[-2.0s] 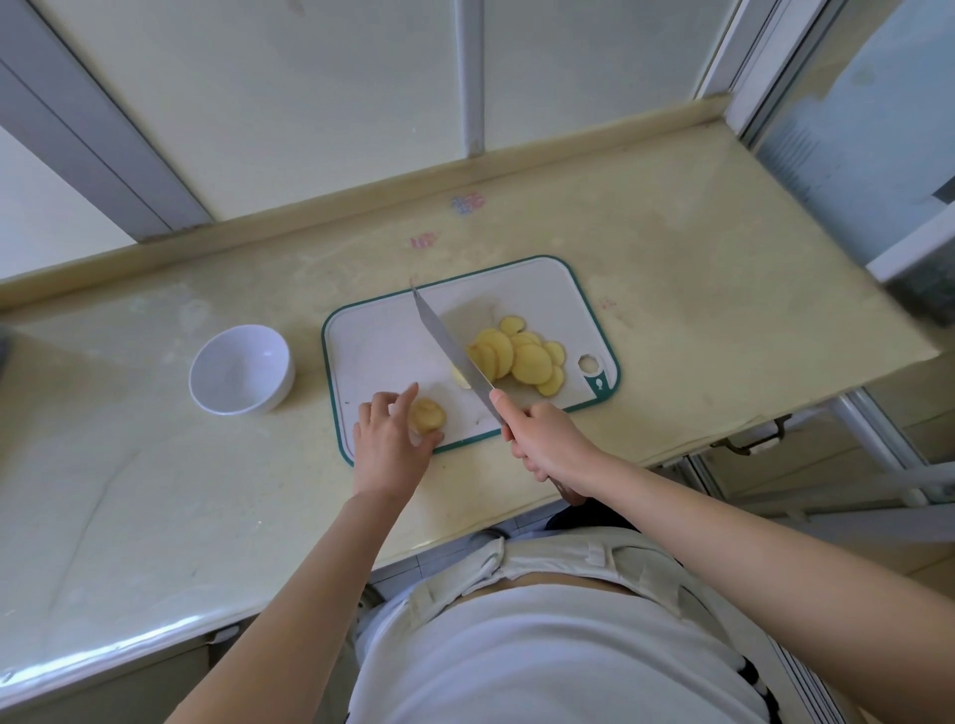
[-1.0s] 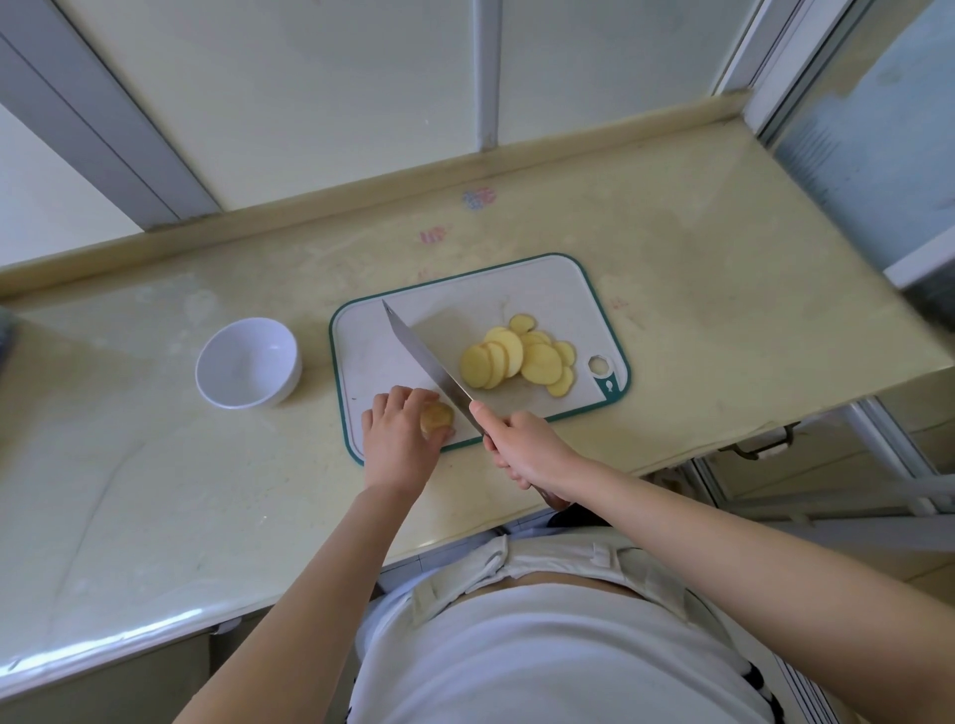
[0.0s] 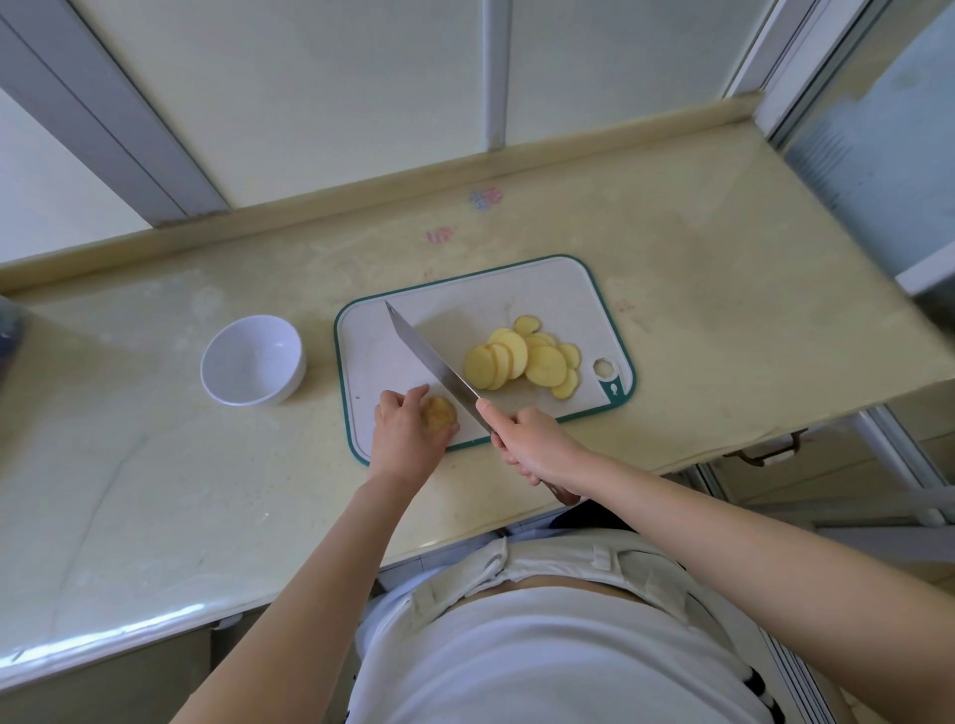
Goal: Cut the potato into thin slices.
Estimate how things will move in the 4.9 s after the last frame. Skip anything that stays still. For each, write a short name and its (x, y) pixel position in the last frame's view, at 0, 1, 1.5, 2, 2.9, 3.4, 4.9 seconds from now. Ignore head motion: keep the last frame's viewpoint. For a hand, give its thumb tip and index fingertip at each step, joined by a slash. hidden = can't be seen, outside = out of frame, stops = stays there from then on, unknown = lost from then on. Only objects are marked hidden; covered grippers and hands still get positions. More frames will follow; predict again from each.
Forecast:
left hand: (452, 420)/(421, 386) (435, 391)/(424, 389) stops

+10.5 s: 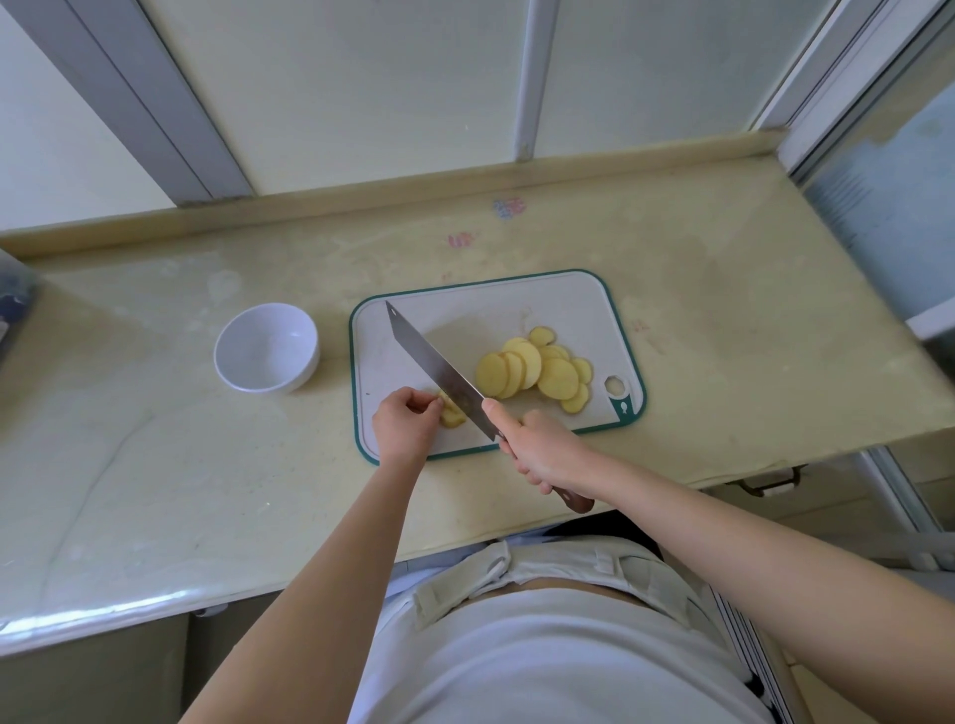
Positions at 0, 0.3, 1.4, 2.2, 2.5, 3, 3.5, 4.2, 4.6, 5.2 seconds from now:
kitchen knife with wooden handle: (466, 397) (465, 401) (464, 400) (456, 407) (449, 406) (461, 408) (454, 409) (450, 407) (462, 403) (486, 394)
left hand: (435, 401)/(436, 405) (434, 402)/(436, 404) (442, 412)/(429, 401) (442, 415)/(429, 406) (443, 414)/(429, 407) (438, 412)/(431, 407) (433, 415)/(431, 412) (433, 416)/(432, 416) (438, 418)/(438, 421) (396, 404)/(404, 397)
right hand: (483, 398)/(513, 442) (481, 402)/(513, 448) (483, 406)/(513, 451) (473, 418)/(514, 464) (469, 427)/(509, 472) (479, 413)/(515, 455) (473, 412)/(510, 458) (469, 418)/(507, 459) (480, 402)/(511, 450) (509, 436)/(564, 456)

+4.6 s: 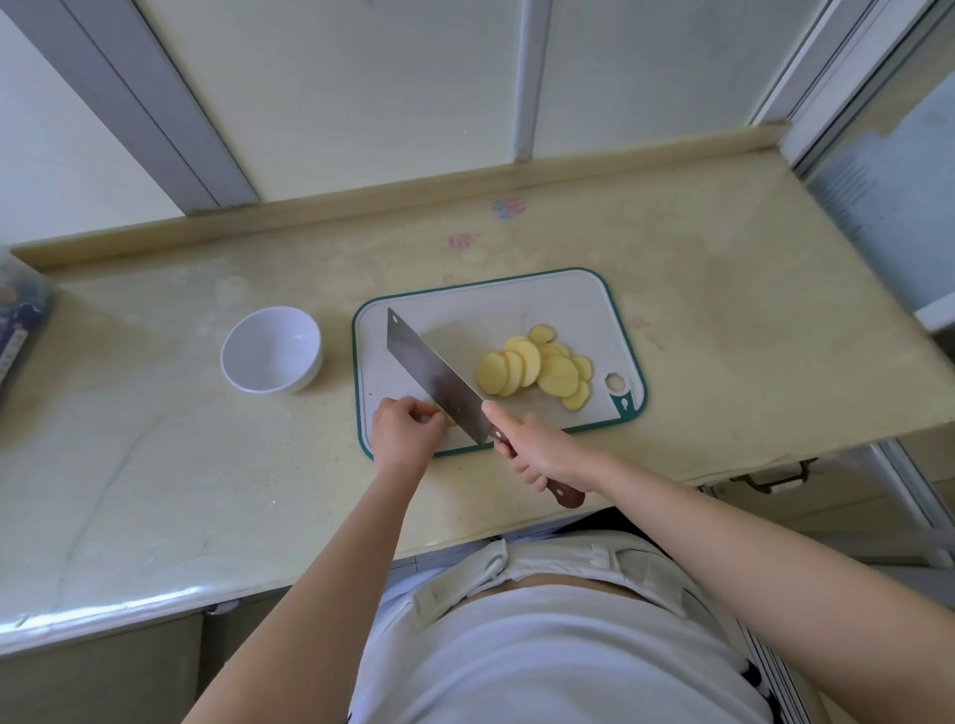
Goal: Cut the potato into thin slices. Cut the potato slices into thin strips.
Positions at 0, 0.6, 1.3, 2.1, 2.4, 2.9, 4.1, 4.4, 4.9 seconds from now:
kitchen knife with wooden handle: (461, 400) (485, 391) (492, 423) (480, 441) (478, 444) (483, 440) (508, 379) stops
small stack of potato pieces: (449, 418) (453, 403) (453, 403) (453, 403) (453, 403) (453, 403) (468, 391) stops
left hand: (439, 417)/(440, 420) (397, 403)/(406, 396) (501, 400)/(490, 355) (475, 391)/(478, 395) (490, 423)/(480, 407) (452, 340)/(461, 340) (472, 393)/(438, 377) (444, 399)/(450, 376) (481, 384)/(457, 374)
right hand: (479, 399)/(510, 446) (508, 432)/(563, 451) (500, 455)/(546, 452) (496, 469)/(544, 463) (494, 473)/(545, 465) (497, 471)/(552, 475) (525, 397)/(543, 449) stops

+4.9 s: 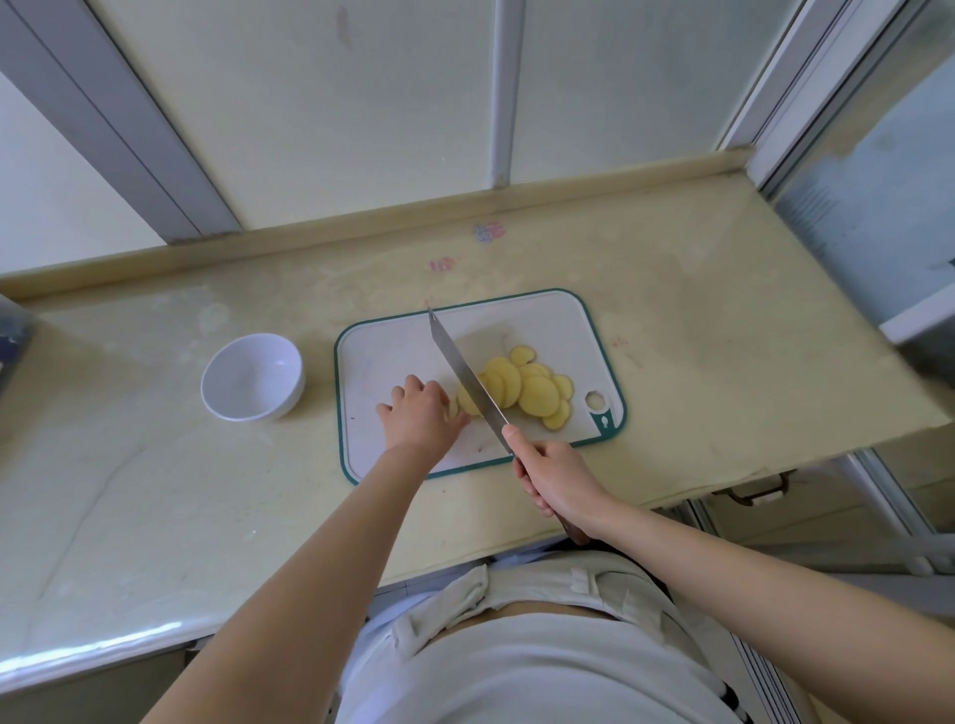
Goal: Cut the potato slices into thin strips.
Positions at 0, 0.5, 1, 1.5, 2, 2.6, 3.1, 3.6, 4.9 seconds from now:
kitchen knife with wooden handle: (485, 403) (485, 401) (486, 400) (479, 401) (466, 409) (470, 412) (467, 409) stops
small stack of potato pieces: (451, 408) (451, 405) (451, 408) (451, 412) (440, 418) (443, 416) (449, 412) (435, 421) (439, 418)
left hand: (463, 406)/(440, 396) (444, 393)/(435, 397) (453, 397)/(438, 402) (452, 412)/(447, 389) (438, 430)/(430, 394) (433, 415)/(437, 394) (449, 409)/(440, 397) (440, 428)/(418, 387) (440, 426)/(418, 381)
right hand: (504, 426)/(524, 476) (503, 420)/(523, 469) (502, 420)/(521, 471) (496, 426)/(517, 476) (483, 429)/(501, 477) (484, 425)/(502, 475) (479, 419)/(494, 471) (473, 436)/(493, 486) (475, 423)/(499, 471)

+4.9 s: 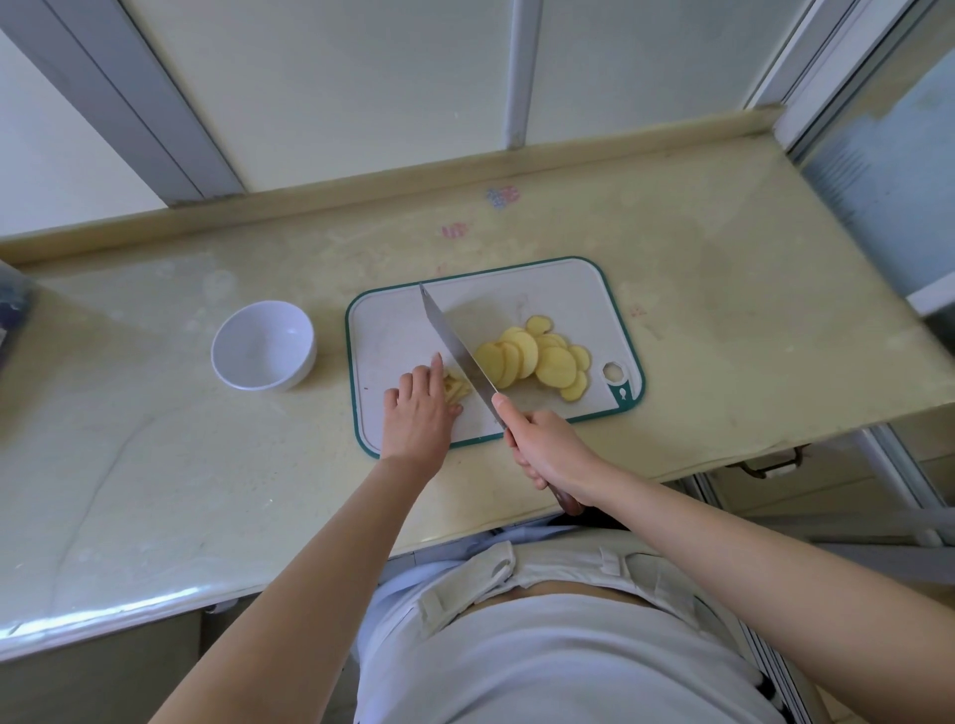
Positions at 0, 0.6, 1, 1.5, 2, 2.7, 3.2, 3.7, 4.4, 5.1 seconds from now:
left hand: (455, 396)/(432, 350) (452, 398)/(442, 369) (450, 410)/(442, 381) (454, 395)/(444, 364) (451, 392)/(437, 358) (447, 390)/(446, 381) (447, 395)/(445, 385) (445, 386)/(444, 376) (443, 393)/(438, 372) (445, 389)/(440, 383)
right hand: (494, 393)/(519, 442) (489, 393)/(512, 442) (483, 401)/(512, 456) (493, 398)/(522, 445) (488, 390)/(514, 441) (488, 403)/(513, 459) (488, 404)/(514, 458) (494, 401)/(519, 454) (489, 405)/(513, 461) (480, 409)/(504, 461)

